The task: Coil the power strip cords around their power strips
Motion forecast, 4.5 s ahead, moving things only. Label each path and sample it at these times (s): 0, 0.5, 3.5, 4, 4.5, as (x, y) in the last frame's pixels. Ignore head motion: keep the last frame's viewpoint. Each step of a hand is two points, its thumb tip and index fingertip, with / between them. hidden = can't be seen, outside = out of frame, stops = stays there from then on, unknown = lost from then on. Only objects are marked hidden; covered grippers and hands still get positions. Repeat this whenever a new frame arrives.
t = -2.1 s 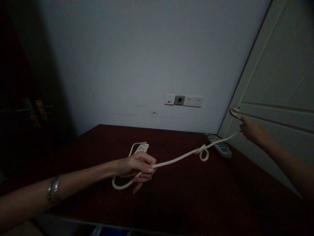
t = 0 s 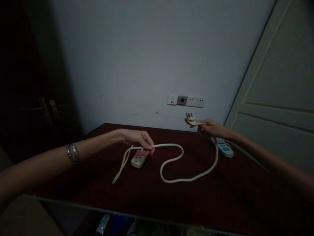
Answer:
left hand: (152, 150)/(151, 156) (132, 118)/(129, 122) (139, 105)/(138, 110) (134, 98)/(135, 100) (145, 98)/(147, 101)
right hand: (198, 127)/(193, 130) (218, 162)/(211, 152) unknown

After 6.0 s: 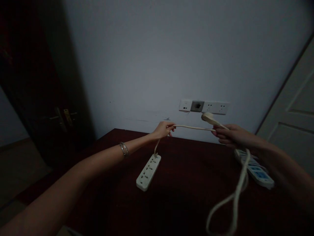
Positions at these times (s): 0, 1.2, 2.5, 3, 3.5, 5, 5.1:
white Philips power strip with cord and plug: (149, 172) (151, 164) (146, 142) (161, 144) (182, 184) (169, 142) (177, 154)
left hand: (174, 130)/(177, 131) (192, 161)/(197, 161) (149, 134)/(149, 135) (159, 152)/(161, 138) (174, 190)/(189, 172) (170, 150)/(170, 133) (174, 164)/(179, 148)
right hand: (213, 129)/(216, 134) (184, 147)/(189, 160) (185, 145)/(186, 151) (180, 163)/(187, 167) (216, 137)/(211, 141) (188, 153)/(199, 162) (188, 153)/(201, 161)

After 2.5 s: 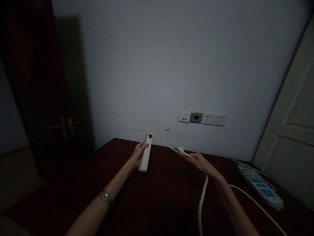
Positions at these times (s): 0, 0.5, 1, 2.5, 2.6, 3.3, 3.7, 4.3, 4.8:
white Philips power strip with cord and plug: (146, 153) (160, 155) (181, 200) (168, 153) (176, 167) (198, 199) (172, 157) (152, 144) (177, 163)
left hand: (149, 145)/(149, 145) (158, 164)/(160, 149) (174, 208)/(189, 186) (169, 162)/(170, 144) (173, 178)/(179, 160) (193, 217)/(210, 184) (176, 167)/(175, 139) (156, 143)/(154, 135) (176, 172)/(178, 155)
right hand: (184, 157)/(185, 163) (179, 177)/(186, 181) (213, 149)/(209, 153) (186, 166)/(199, 175) (187, 165)/(200, 175) (188, 153)/(195, 167) (194, 146)/(191, 156) (177, 154)/(179, 163) (191, 163)/(194, 169)

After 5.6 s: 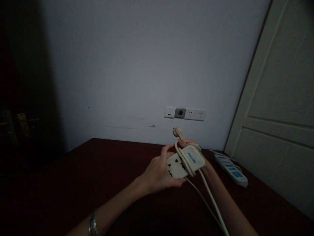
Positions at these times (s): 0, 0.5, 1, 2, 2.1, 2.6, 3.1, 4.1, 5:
white Philips power strip with cord and plug: (178, 165) (159, 150) (167, 158) (168, 155) (169, 155) (153, 141) (157, 146) stops
left hand: (185, 181)/(175, 145) (168, 154)/(151, 134) (172, 158)/(170, 149) (173, 162)/(169, 141) (174, 163)/(167, 138) (159, 144)/(155, 136) (161, 148)/(158, 137) (158, 147)/(155, 134) (160, 149)/(159, 141)
right hand: (178, 142)/(179, 148) (172, 137)/(171, 147) (179, 135)/(178, 145) (184, 138)/(188, 143) (184, 139)/(187, 144) (188, 162)/(193, 170) (205, 150)/(206, 154) (199, 161)/(194, 161) (197, 151)/(187, 153)

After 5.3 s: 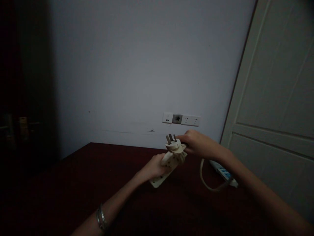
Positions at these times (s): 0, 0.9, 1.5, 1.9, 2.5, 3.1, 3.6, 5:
white Philips power strip with cord and plug: (166, 168) (174, 160) (156, 144) (149, 142) (164, 162) (181, 190) (167, 175) (149, 166)
left hand: (170, 169)/(172, 163) (172, 172)/(174, 146) (161, 146)/(157, 138) (152, 143)/(150, 141) (165, 166)/(164, 160) (179, 203)/(180, 190) (169, 188)/(168, 173) (154, 168)/(151, 165)
right hand: (182, 147)/(179, 150) (175, 138)/(178, 148) (181, 169)/(179, 170) (198, 177)/(190, 172) (196, 153)/(186, 148) (171, 150)/(169, 153) (167, 165)/(166, 163) unknown

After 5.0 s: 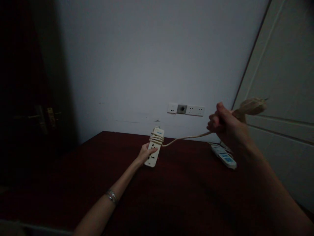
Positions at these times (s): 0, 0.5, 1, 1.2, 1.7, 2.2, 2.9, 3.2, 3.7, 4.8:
white Philips power strip with cord and plug: (155, 147) (162, 157) (167, 170) (176, 178) (185, 182) (169, 158) (161, 152) (161, 154) (163, 155) (157, 149)
left hand: (158, 149)/(156, 147) (166, 158)/(165, 156) (174, 170)/(174, 166) (178, 186)/(179, 179) (181, 196)/(186, 183) (171, 166)/(173, 158) (164, 152)/(163, 151) (165, 155)/(162, 151) (168, 157)/(165, 150) (162, 150)/(161, 149)

